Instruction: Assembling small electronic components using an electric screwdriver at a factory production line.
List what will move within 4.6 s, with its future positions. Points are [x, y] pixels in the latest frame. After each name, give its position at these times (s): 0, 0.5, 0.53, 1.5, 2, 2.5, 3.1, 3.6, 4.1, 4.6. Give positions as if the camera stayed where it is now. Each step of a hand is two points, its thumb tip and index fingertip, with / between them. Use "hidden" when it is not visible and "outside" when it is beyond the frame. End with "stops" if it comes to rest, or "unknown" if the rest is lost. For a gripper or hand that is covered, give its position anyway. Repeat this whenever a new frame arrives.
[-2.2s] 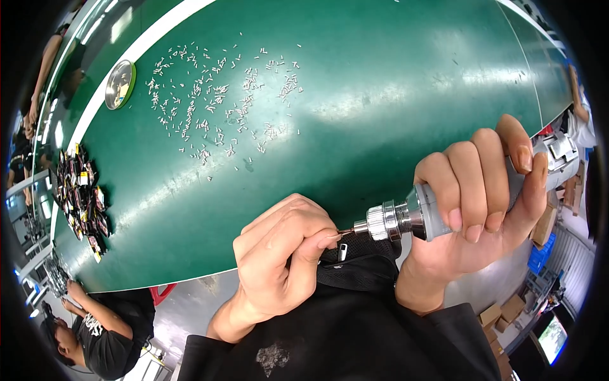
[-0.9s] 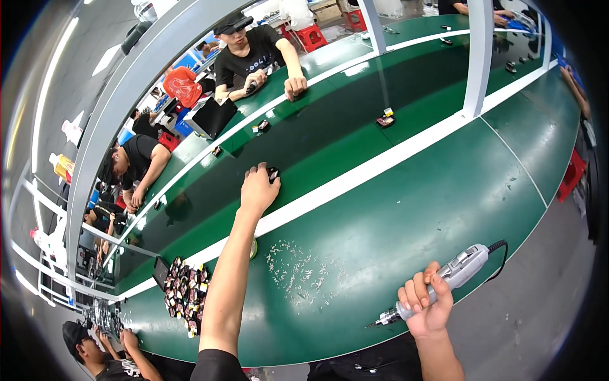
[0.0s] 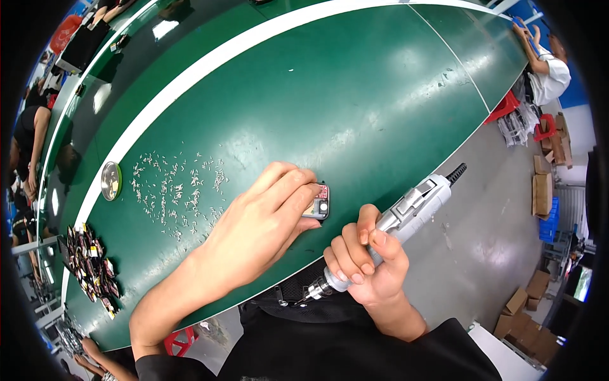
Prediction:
silver electric screwdriver: [379, 236] [370, 242] [370, 241] [438, 217] [411, 192] [390, 208] [418, 225] [346, 220] [353, 221] [346, 227]
small black electronic module with red circuit board: [315, 201] [319, 206] [319, 206] [334, 232] [336, 231] [341, 225] [110, 282] [110, 269] stops
left hand: [310, 225]/[315, 193] [313, 217]/[318, 194] [312, 216]/[318, 195] [315, 246]/[320, 223] [307, 245]/[319, 224] [314, 256]/[319, 228] [116, 280]/[100, 268] [125, 218]/[117, 207] [129, 210]/[124, 207] [212, 278]/[214, 283]
right hand: [375, 230]/[371, 239] [351, 251]/[345, 257] [352, 251]/[346, 257] [511, 203]/[469, 207] [483, 163]/[431, 178] [412, 216]/[403, 203] [454, 229]/[448, 223] [367, 187]/[358, 205] [372, 196]/[360, 214] [383, 185]/[366, 210]

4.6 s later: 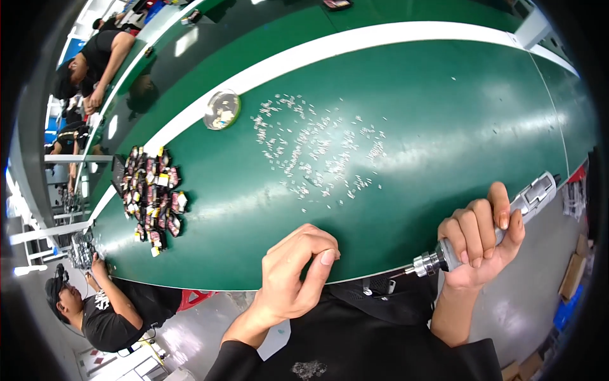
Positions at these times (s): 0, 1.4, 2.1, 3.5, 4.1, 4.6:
silver electric screwdriver: [483, 231] [490, 257] [491, 244] [498, 224] [486, 252] [475, 255]
small black electronic module with red circuit board: [336, 3] hidden hidden [422, 119] [468, 202] [465, 222]
tiny silver screw: hidden [391, 274] [404, 268] hidden hidden hidden
left hand: [329, 247]/[329, 254] [390, 273]/[388, 277] [402, 265]/[401, 261] [384, 118]/[411, 100] [434, 217]/[447, 199] [426, 238]/[445, 217]
right hand: [520, 205]/[503, 221] [552, 234]/[532, 244] [546, 213]/[529, 229] [501, 227]/[490, 232] [473, 260]/[469, 263] [459, 251]/[455, 257]

